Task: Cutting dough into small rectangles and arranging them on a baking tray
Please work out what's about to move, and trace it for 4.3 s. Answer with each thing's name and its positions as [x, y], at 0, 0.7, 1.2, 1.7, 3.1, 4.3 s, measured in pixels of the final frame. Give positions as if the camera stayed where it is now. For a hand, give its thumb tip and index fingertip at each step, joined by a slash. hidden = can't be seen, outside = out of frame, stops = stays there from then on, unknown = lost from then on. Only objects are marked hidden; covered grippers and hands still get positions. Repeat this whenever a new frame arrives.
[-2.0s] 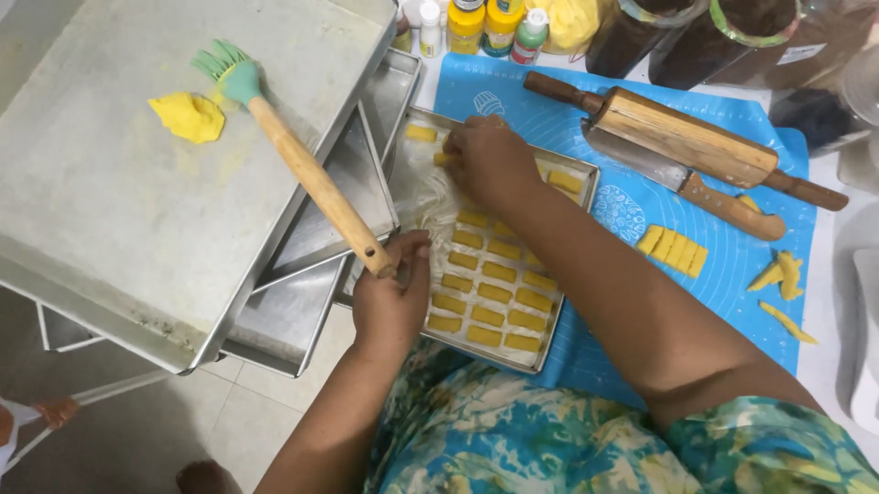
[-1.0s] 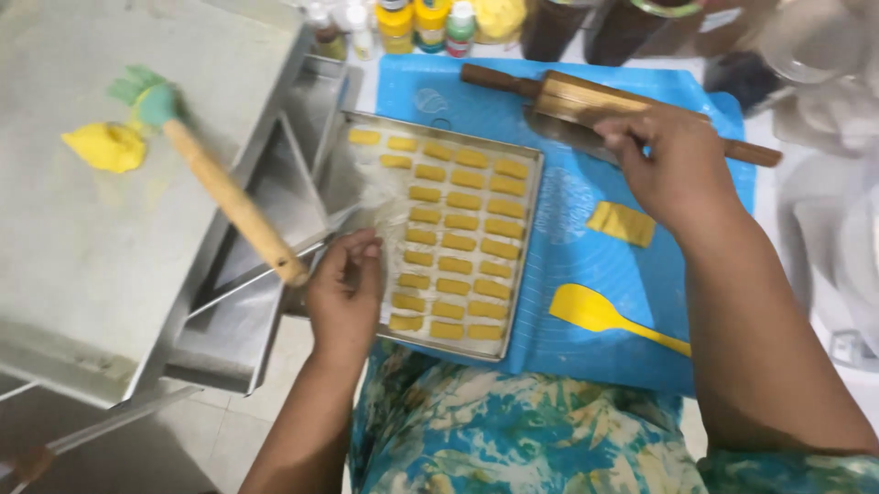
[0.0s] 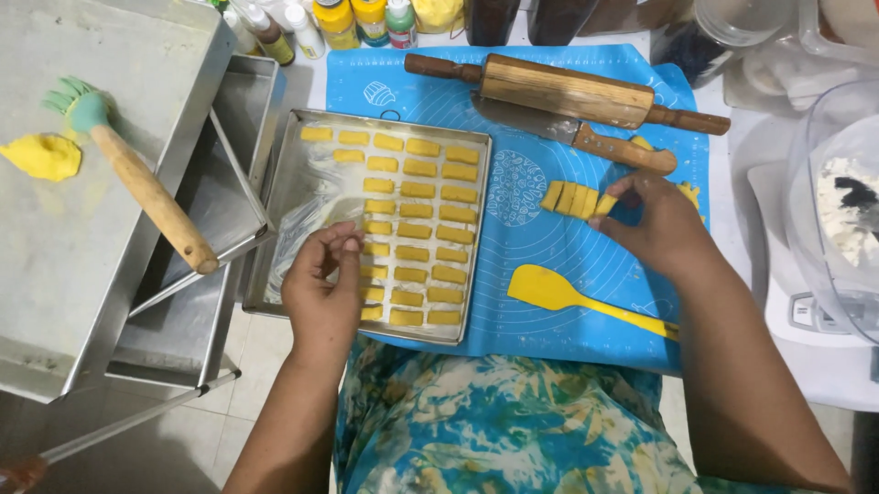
yellow silicone spatula: [570, 296] [570, 296] [570, 296] [570, 296] hidden [659, 249]
small yellow dough rectangle: [604, 206] [518, 252] [485, 269] [443, 268] [340, 178] [355, 181]
left hand: [349, 243]/[351, 226] [514, 258]/[512, 227] [480, 274]/[472, 227] [452, 280]/[442, 227] [327, 254]/[325, 238] [547, 327]/[562, 292]
right hand: [597, 225]/[611, 196] [521, 253]/[528, 231] [488, 273]/[479, 256] [446, 282]/[437, 268] [354, 179]/[351, 175] [704, 291]/[698, 281]

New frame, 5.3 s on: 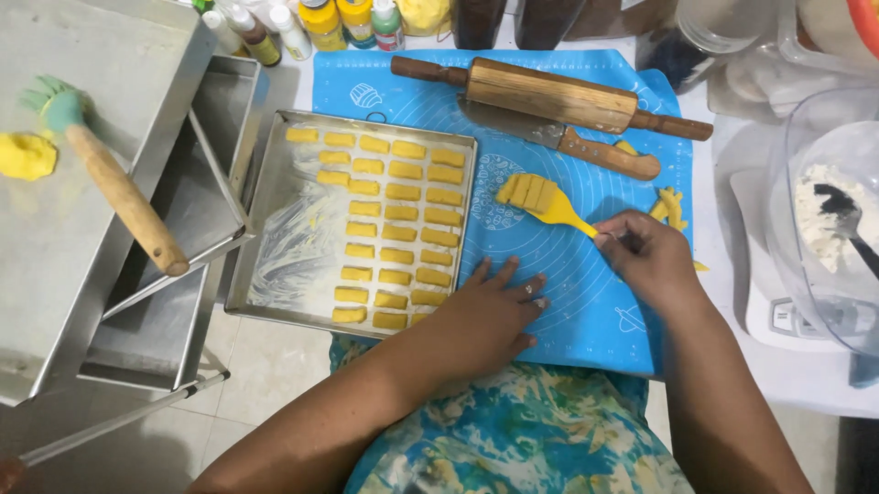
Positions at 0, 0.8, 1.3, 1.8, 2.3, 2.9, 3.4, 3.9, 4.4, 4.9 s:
yellow silicone spatula: [571, 217] [596, 255] [566, 259] stops
small yellow dough rectangle: [508, 189] [547, 222] [553, 226] [554, 251] [557, 259] [565, 297] [556, 301] [512, 304] [377, 205] [320, 197]
small yellow dough rectangle: [545, 198] [575, 234] [562, 239] stops
small yellow dough rectangle: [533, 193] [565, 230] hidden hidden hidden hidden hidden hidden hidden [550, 234]
small yellow dough rectangle: [521, 191] [556, 224] hidden hidden hidden [541, 229] stops
left hand: [529, 339]/[537, 310] [498, 204]/[520, 173] [543, 225]/[563, 205] [558, 250]/[560, 231] [562, 262]/[567, 233] [550, 220]/[564, 219] [529, 215]/[560, 220] [496, 241]/[526, 236] [331, 264]/[321, 228] [301, 259]/[295, 246]
right hand: [603, 240]/[599, 228] [616, 289]/[623, 279] [623, 254]/[612, 222] [586, 253]/[564, 222] [590, 266]/[589, 219] [552, 310]/[539, 279] [542, 316]/[526, 281] [535, 302]/[519, 286] [396, 213]/[401, 194] [342, 202]/[344, 189]

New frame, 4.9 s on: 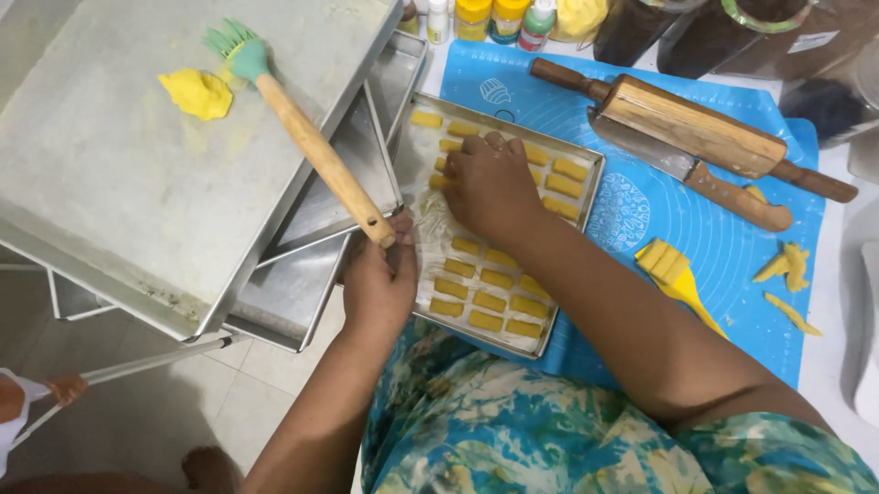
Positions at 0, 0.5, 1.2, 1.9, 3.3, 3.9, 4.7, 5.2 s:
left hand: [413, 239]/[406, 225] [425, 234]/[416, 227] [420, 237]/[416, 221] [427, 229]/[429, 183] [469, 229]/[463, 172] [473, 225]/[466, 168] [430, 187]/[423, 142] [429, 175]/[419, 128]
right hand: [451, 189]/[455, 177] [480, 148]/[477, 149] [458, 171]/[460, 166] [530, 133]/[525, 131] [751, 299]/[745, 291] [757, 305]/[748, 297] [501, 176]/[486, 179] [481, 171]/[477, 179]

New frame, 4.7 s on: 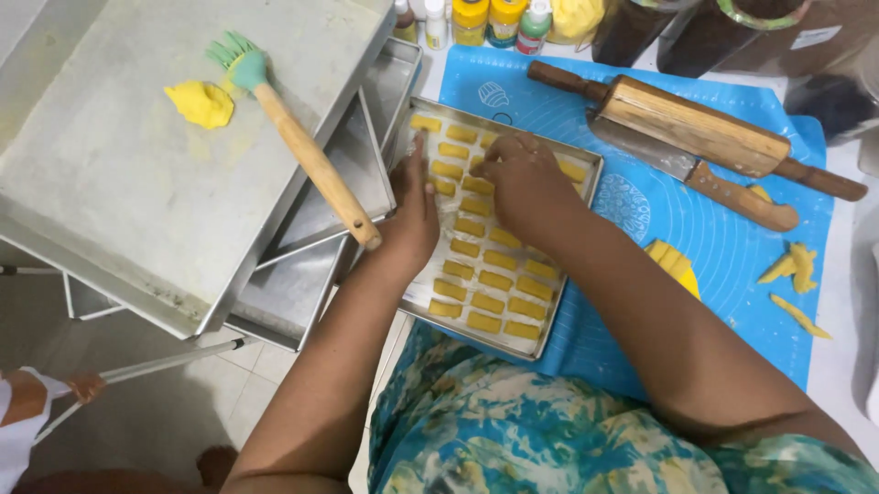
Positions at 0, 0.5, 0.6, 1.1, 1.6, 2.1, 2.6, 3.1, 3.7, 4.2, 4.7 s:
small yellow dough rectangle: [680, 266] [680, 266] [680, 266] [680, 266] [680, 266] [680, 266] [680, 266] [680, 266] [680, 266] [690, 270] [692, 279]
left hand: [427, 188]/[419, 144] [425, 176]/[414, 131] [425, 178]/[417, 131] [432, 144]/[414, 112] [429, 161]/[421, 113] [422, 185]/[431, 146] [428, 192]/[421, 147] [448, 199]/[454, 151] [551, 219]/[562, 194] [607, 256]/[625, 216] [696, 289]/[681, 247]
right hand: [496, 177]/[482, 180] [477, 172]/[474, 180] [478, 173]/[473, 181] [487, 147]/[479, 159] [483, 146]/[478, 158] [473, 184]/[471, 195] [467, 190]/[467, 198] [617, 182]/[592, 172] [668, 290]/[688, 249] [680, 287]/[696, 254] [685, 326]/[698, 264]

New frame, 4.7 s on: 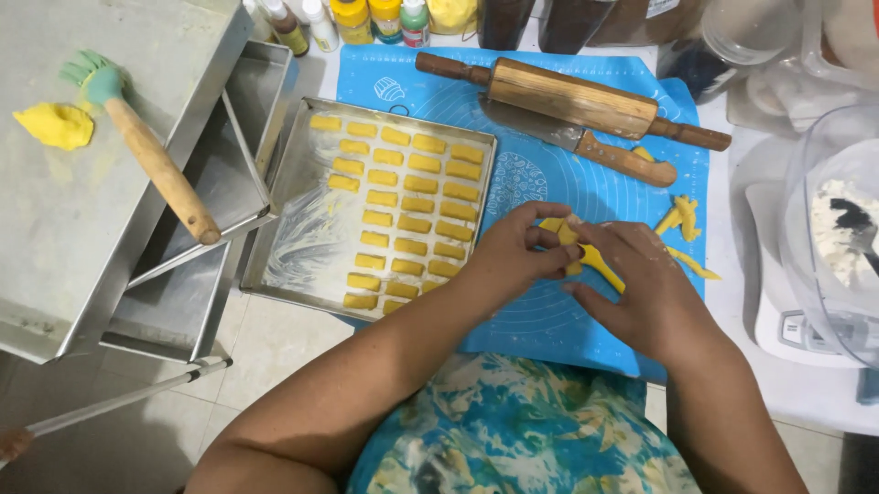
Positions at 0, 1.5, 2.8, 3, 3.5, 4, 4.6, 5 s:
small yellow dough rectangle: [570, 242] [507, 218] [316, 141] stops
left hand: [576, 251]/[567, 213] [494, 206]/[501, 193] [316, 233]/[313, 213] [320, 233]/[316, 215] [317, 231]/[323, 220] [362, 228]/[354, 207] [470, 235]/[478, 211] [523, 246]/[534, 218]
right hand: [572, 286]/[572, 226] [507, 229]/[509, 204] [329, 146]/[330, 137] [329, 146]/[327, 137] [393, 72]/[401, 82] [569, 230]/[550, 215] [568, 247]/[559, 228] [568, 254]/[562, 224]

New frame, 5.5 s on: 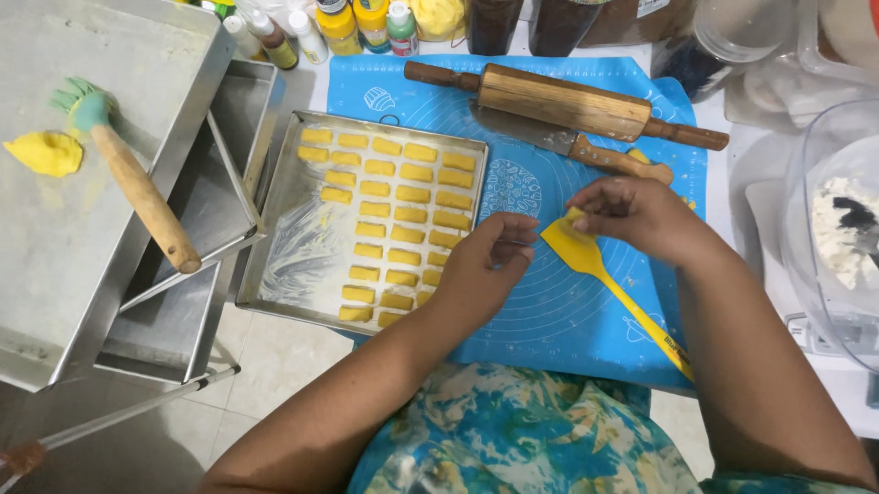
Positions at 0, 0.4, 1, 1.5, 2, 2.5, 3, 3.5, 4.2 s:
small yellow dough rectangle: [577, 217] [574, 220] [529, 235] [514, 237] [503, 229] [508, 241] [477, 253] [441, 258] [314, 167]
left hand: [525, 251]/[536, 223] [532, 242]/[540, 217] [517, 236]/[515, 220] [521, 241]/[514, 220] [518, 234]/[510, 207] [487, 226]/[502, 201] [451, 236]/[471, 205] [432, 271]/[434, 210] [295, 259]/[302, 241]
right hand: [568, 228]/[566, 208] [576, 241]/[564, 199] [549, 246]/[541, 211] [524, 246]/[529, 187] [525, 258]/[519, 197] [519, 254]/[514, 217] [486, 257]/[475, 235] [447, 266]/[438, 247] [323, 176]/[327, 163]

